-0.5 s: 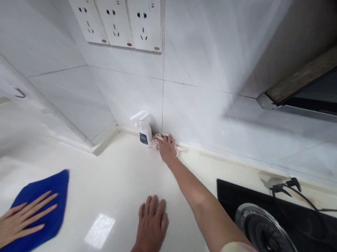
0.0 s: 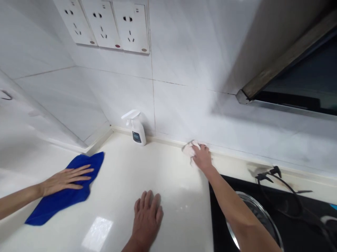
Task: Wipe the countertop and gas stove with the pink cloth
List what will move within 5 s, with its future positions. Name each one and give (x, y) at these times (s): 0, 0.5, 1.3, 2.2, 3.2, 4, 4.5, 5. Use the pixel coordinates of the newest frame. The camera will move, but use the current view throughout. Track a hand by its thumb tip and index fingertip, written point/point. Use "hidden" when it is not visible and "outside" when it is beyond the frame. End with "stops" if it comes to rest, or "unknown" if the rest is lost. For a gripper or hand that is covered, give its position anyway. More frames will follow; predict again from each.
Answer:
pink cloth: (193, 150) (238, 170) (153, 170) (148, 179) (149, 208) (194, 221) outside outside
left hand: (157, 207)/(158, 196) (157, 206)/(158, 194) (158, 209)/(159, 197) (154, 228)/(156, 213) (124, 237)/(126, 220) (125, 234)/(127, 217) (126, 232)/(128, 216) (126, 238)/(130, 220)
right hand: (195, 155)/(193, 146) (236, 165)/(242, 164) (151, 170)/(148, 164) (144, 189)/(141, 179) (139, 223)/(135, 204) (184, 230)/(191, 210) outside outside

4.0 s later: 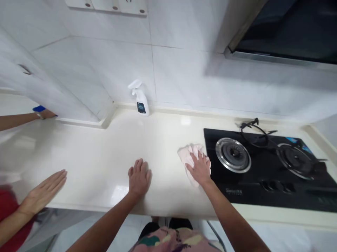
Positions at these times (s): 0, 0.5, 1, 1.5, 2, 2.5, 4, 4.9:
pink cloth: (193, 161) (196, 204) (181, 180) (186, 174) (163, 140) (180, 187) (142, 144) (155, 156)
left hand: (148, 171)/(146, 163) (148, 170)/(147, 163) (149, 172)/(149, 163) (199, 192)/(201, 174) (172, 146)/(167, 136) (188, 209)/(191, 188) (153, 146)/(147, 138) (161, 167)/(160, 154)
right hand: (187, 164)/(191, 154) (193, 220)/(191, 203) (210, 181)/(209, 173) (211, 181)/(218, 175) stops

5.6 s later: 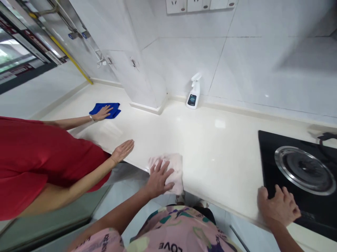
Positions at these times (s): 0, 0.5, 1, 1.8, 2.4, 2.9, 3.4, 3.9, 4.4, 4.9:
pink cloth: (167, 172) (164, 170) (208, 190) (193, 153) (185, 179) (197, 183) (230, 192) (248, 203) (311, 246) (251, 179)
left hand: (172, 183)/(172, 169) (166, 187)/(171, 165) (205, 206)/(218, 194) (198, 161)/(197, 148) (180, 193)/(189, 181) (191, 198)/(204, 184) (213, 200)/(223, 183) (201, 167)/(203, 161) stops
right hand: (264, 188)/(276, 184) (265, 188)/(276, 183) (265, 188)/(276, 184) (265, 187)/(276, 183) (265, 187)/(275, 183) (265, 185)/(274, 182) (212, 198)/(219, 183) (232, 212)/(232, 193) (334, 248)/outside (244, 177)/(252, 170)

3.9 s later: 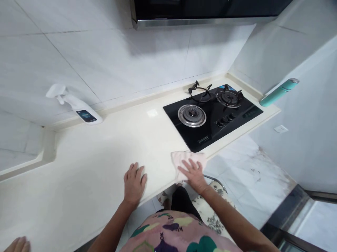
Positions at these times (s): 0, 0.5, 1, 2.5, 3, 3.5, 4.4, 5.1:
pink cloth: (188, 164) (215, 158) (178, 149) (226, 133) (249, 114) (245, 111) (245, 124) (223, 139)
left hand: (144, 175)/(144, 167) (144, 174)/(144, 168) (143, 175)/(143, 168) (150, 166)/(142, 159) unknown
right hand: (186, 179)/(177, 168) (218, 151)/(223, 146) (174, 152)/(175, 142) (226, 135)/(222, 131) (251, 111)/(251, 109) (240, 110)/(241, 108) (242, 125)/(242, 122) (222, 144)/(220, 139)

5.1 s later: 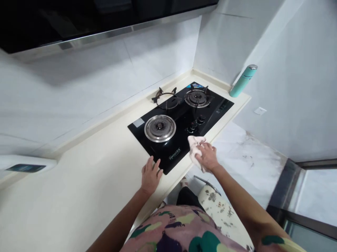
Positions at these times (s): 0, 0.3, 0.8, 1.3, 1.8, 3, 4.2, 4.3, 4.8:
pink cloth: (197, 149) (175, 172) (190, 160) (186, 142) (160, 169) (95, 154) (101, 184) (105, 184) (89, 157)
left hand: (160, 170)/(159, 161) (145, 191)/(146, 181) (134, 203)/(135, 192) (133, 204)/(135, 193) (133, 204)/(135, 193) (134, 211)/(131, 197) (114, 192)/(106, 186) (118, 183)/(106, 178) (100, 153)/(91, 150)
right hand: (197, 156)/(195, 149) (173, 187)/(171, 177) (194, 173)/(189, 165) (183, 142)/(186, 135) (157, 178)/(153, 170) (86, 166)/(86, 158) (130, 154)/(129, 150) (136, 153)/(135, 147) (136, 155)/(135, 148)

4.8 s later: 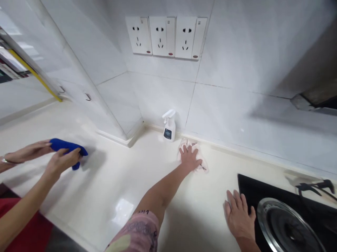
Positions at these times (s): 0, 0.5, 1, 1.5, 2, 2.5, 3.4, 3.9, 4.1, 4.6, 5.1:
pink cloth: (192, 154) (164, 156) (168, 163) (147, 160) (129, 217) (187, 184) (124, 210) (112, 245) (110, 238) outside (140, 201)
left hand: (202, 161)/(197, 150) (169, 158)/(166, 150) (175, 170)/(172, 158) (154, 164)/(150, 154) (136, 219)/(138, 201) (197, 200)/(194, 180) (131, 215)/(127, 198) (115, 250)/(110, 234) (117, 236)/(105, 225) outside/(162, 234) (149, 198)/(140, 185)

